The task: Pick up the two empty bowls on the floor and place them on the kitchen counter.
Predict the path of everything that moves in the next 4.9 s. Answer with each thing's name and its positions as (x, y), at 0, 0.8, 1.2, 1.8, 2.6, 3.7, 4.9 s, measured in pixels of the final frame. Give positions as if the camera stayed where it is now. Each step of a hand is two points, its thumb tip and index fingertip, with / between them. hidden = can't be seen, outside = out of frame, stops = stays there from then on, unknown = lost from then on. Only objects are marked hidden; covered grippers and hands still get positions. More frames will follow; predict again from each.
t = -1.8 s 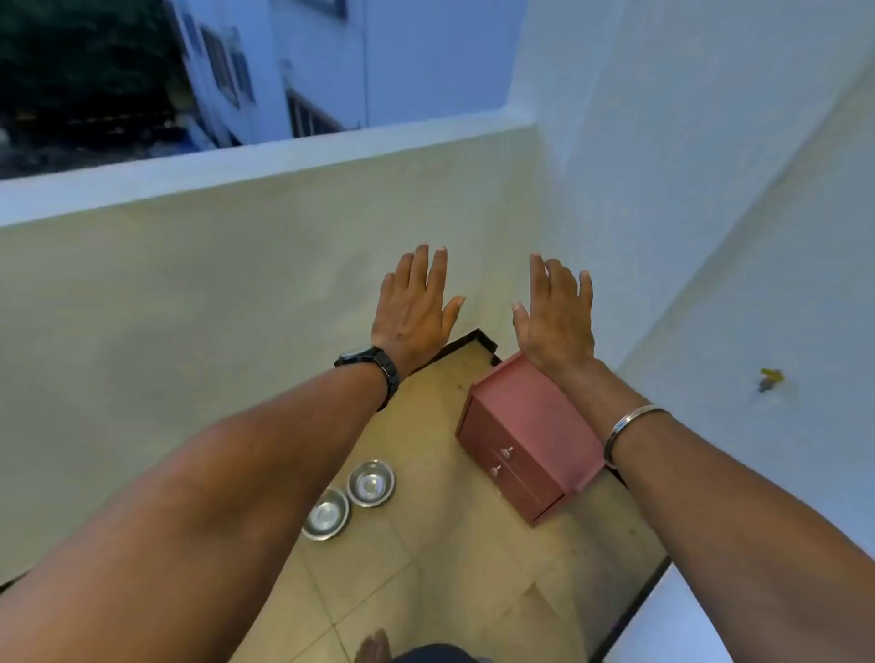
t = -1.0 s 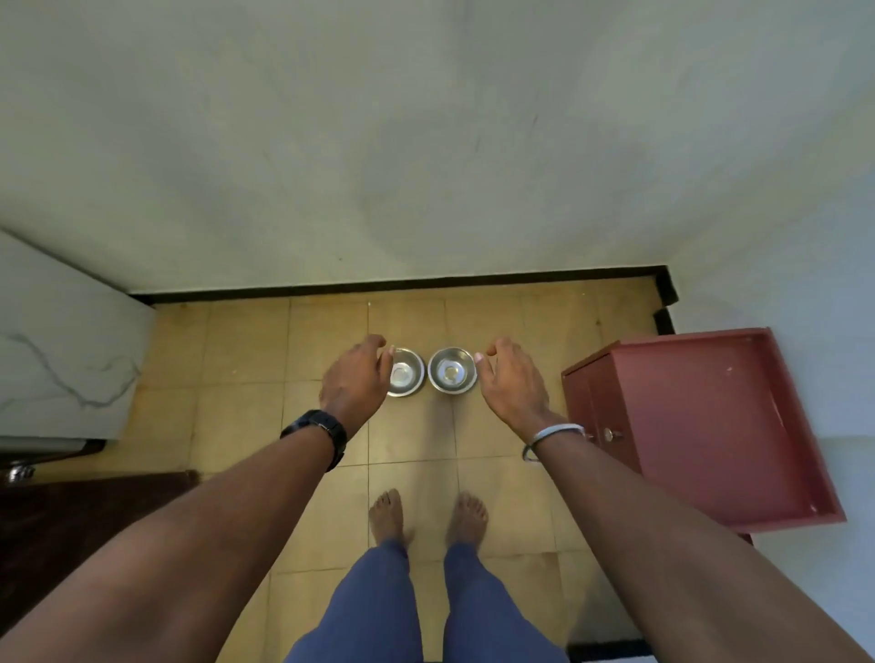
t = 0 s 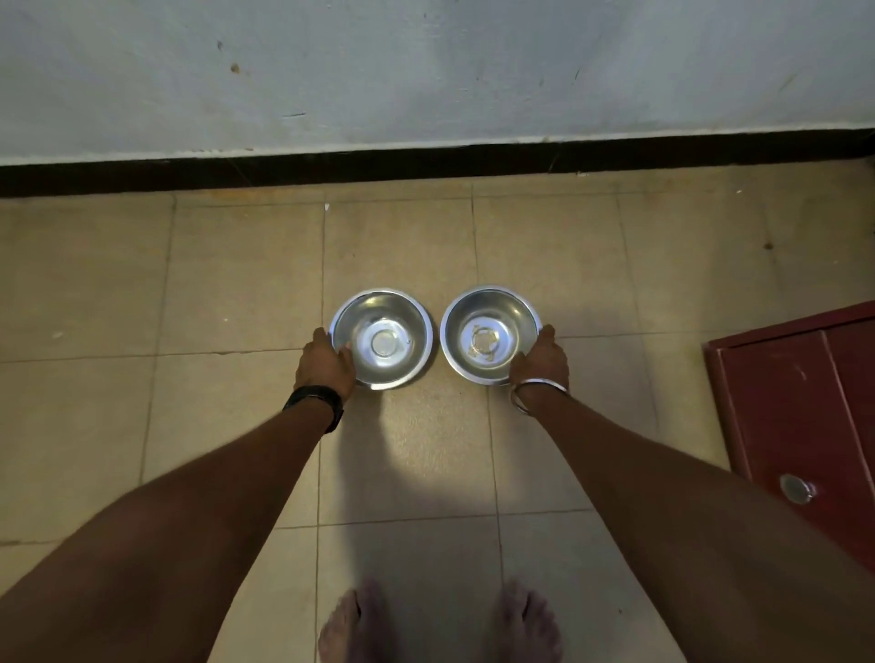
steel bowl: (381, 339) (373, 271) hidden hidden hidden hidden hidden
steel bowl: (489, 335) (579, 284) hidden hidden hidden hidden hidden
left hand: (345, 350)/(331, 349) (285, 326)/(293, 299) unknown
right hand: (523, 357)/(542, 338) (667, 344)/(661, 323) unknown

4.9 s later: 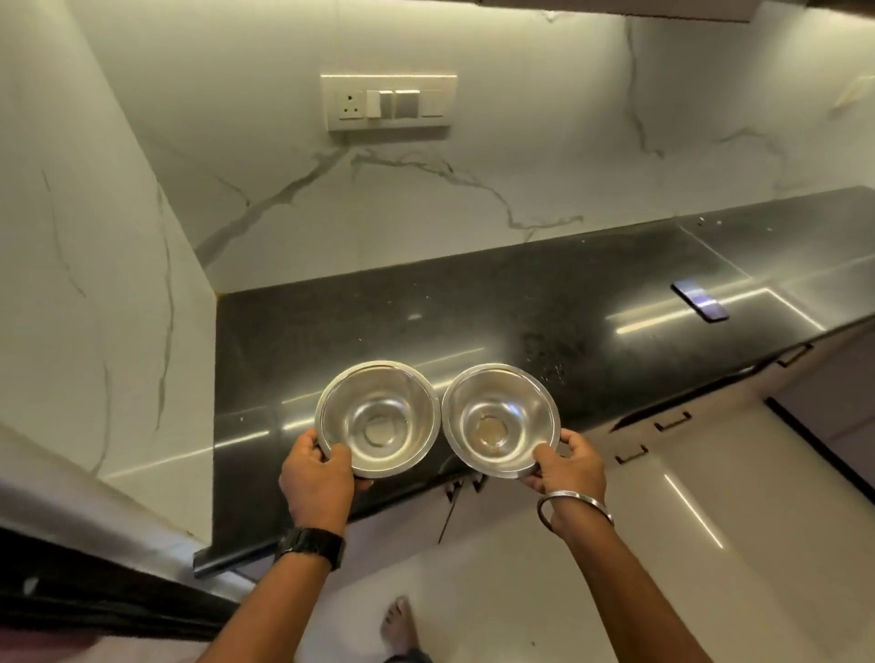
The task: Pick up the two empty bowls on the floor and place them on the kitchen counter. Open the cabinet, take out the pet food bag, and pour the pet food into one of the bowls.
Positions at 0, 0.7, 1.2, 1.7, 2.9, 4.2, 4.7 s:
steel bowl: (377, 418) (358, 371) (361, 377) (399, 362) stops
steel bowl: (500, 420) (458, 351) stops
brown cabinet door with instruction sheet: (629, 8) (629, 8) (629, 8) (629, 8) outside outside outside
left hand: (341, 448)/(339, 429) (334, 401)/(329, 389) (338, 401)/(329, 397) (403, 301)/(377, 276) outside outside outside
right hand: (532, 447)/(539, 431) (483, 370)/(489, 363) (486, 365)/(496, 361) (498, 295)/(511, 276) outside (773, 25)/(717, 27) outside

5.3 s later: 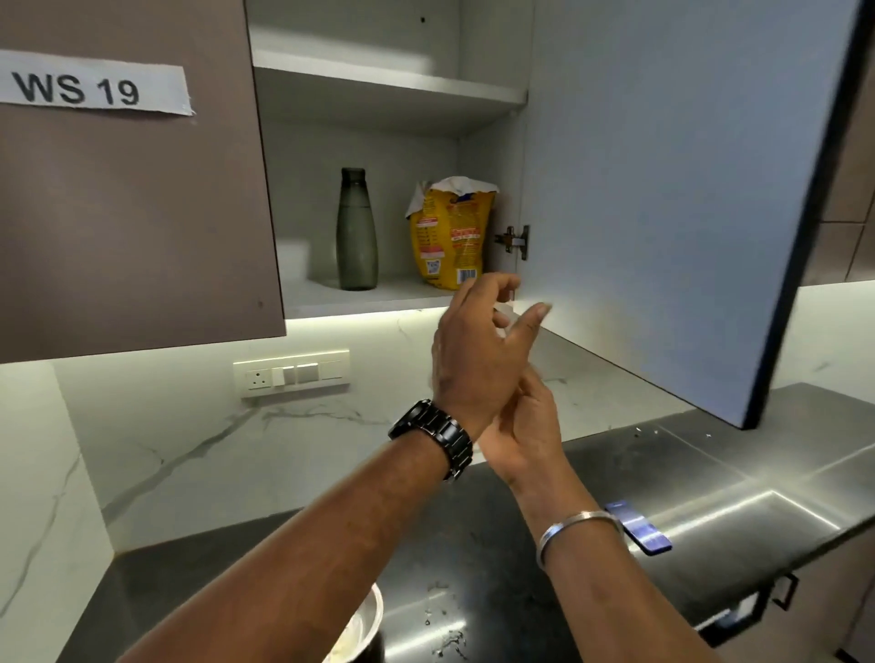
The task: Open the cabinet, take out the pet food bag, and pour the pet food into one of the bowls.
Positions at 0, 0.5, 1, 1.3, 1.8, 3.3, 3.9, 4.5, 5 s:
yellow pet food bag: (451, 232) (451, 232) (451, 232) (451, 233) (450, 226) (413, 552) (401, 581) (395, 591) (393, 589)
left hand: (541, 302)/(513, 281) (426, 249)/(423, 241) (414, 226)/(437, 231) (407, 220)/(436, 228) (405, 209)/(437, 219) (363, 564)/(399, 557) (372, 589)/(411, 584) (373, 603)/(416, 602) (375, 601)/(421, 604)
right hand: (505, 347)/(482, 341) (422, 262)/(450, 245) (429, 261)/(470, 239) (431, 260)/(467, 241) (430, 261)/(466, 237) (440, 602)/(437, 539) (430, 615)/(417, 561) (416, 611)/(410, 565) (413, 603)/(410, 559)

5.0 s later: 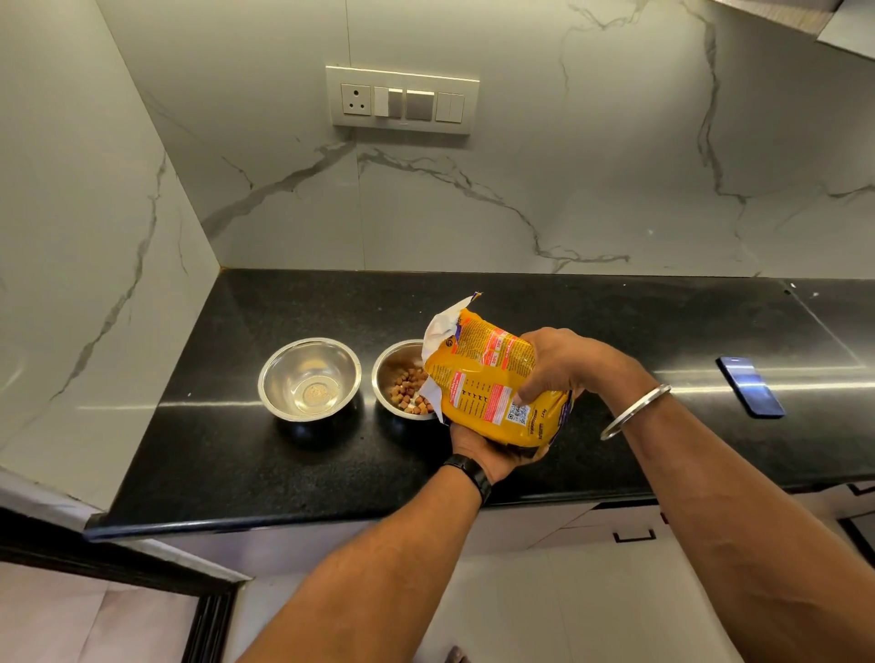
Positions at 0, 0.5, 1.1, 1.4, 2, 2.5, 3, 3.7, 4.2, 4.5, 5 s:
yellow pet food bag: (492, 381) (488, 382) (493, 383) (493, 384) (491, 385) (495, 387) (497, 398) (511, 408) (537, 411) (555, 411) (592, 388)
left hand: (469, 384)/(511, 397) (466, 383)/(511, 396) (469, 385)/(514, 401) (468, 387)/(516, 403) (467, 384)/(512, 403) (470, 388)/(510, 407) (465, 398)/(504, 417) (458, 399)/(486, 408) (464, 373)/(483, 376) (470, 361)/(495, 373) (525, 358)/(541, 356)
right hand: (517, 403)/(516, 359) (513, 401)/(511, 357) (516, 404)/(515, 361) (515, 403)/(516, 363) (513, 403)/(512, 364) (515, 406)/(515, 366) (520, 427)/(516, 390) (531, 455)/(532, 398) (512, 459)/(520, 423) (526, 460)/(538, 425) (568, 431)/(595, 405)

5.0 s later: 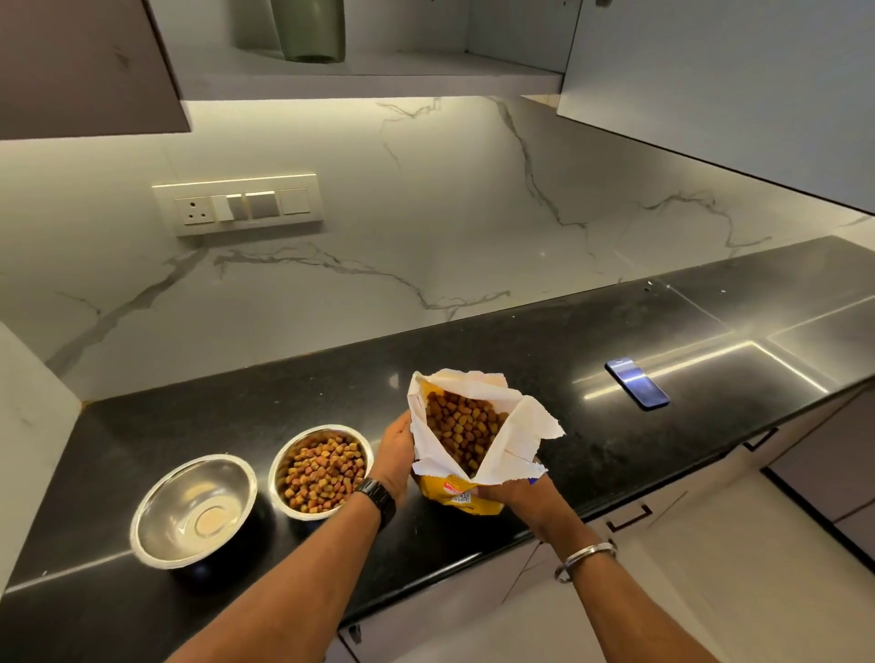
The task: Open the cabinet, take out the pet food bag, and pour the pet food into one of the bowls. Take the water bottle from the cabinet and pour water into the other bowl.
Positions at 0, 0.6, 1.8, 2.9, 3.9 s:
yellow pet food bag: (474, 440) (485, 377) stops
green water bottle: (309, 30) (309, 30) (309, 30) (309, 30) outside
left hand: (417, 421)/(433, 415) (455, 344)/(463, 344) (434, 341)/(447, 345) outside outside
right hand: (468, 487)/(492, 450) (467, 411)/(495, 379) (465, 434)/(484, 431) outside (321, 2)/outside

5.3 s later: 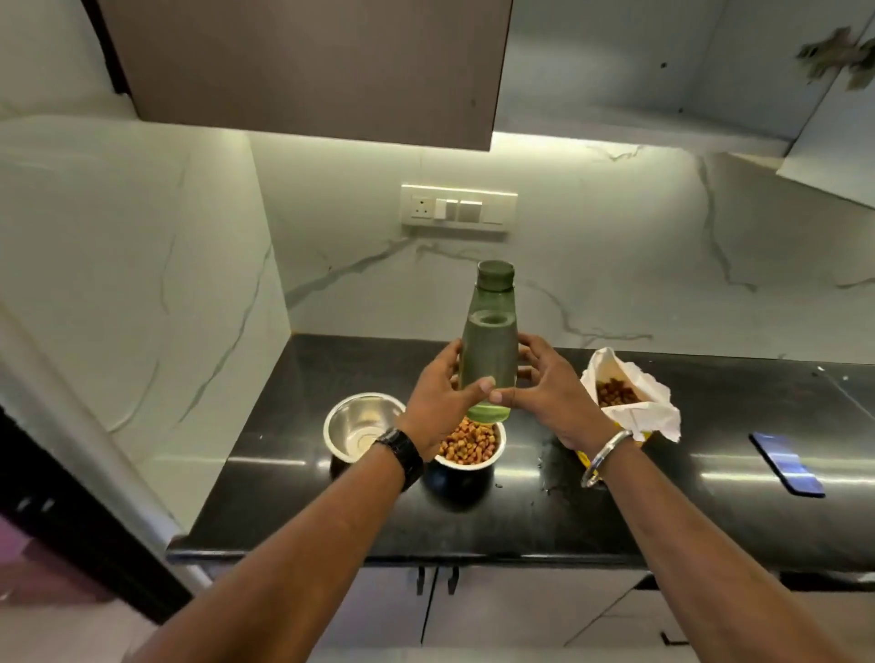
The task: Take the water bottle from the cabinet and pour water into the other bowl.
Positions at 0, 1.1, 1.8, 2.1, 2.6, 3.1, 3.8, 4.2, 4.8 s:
green water bottle: (489, 343) (435, 440) (429, 447) (429, 451) stops
left hand: (491, 387)/(480, 348) (440, 452)/(430, 436) (430, 462)/(430, 452) (430, 461)/(431, 453) (429, 464)/(434, 458) stops
right hand: (485, 399)/(501, 341) (446, 472)/(445, 421) (442, 472)/(438, 430) (442, 473)/(438, 433) stops

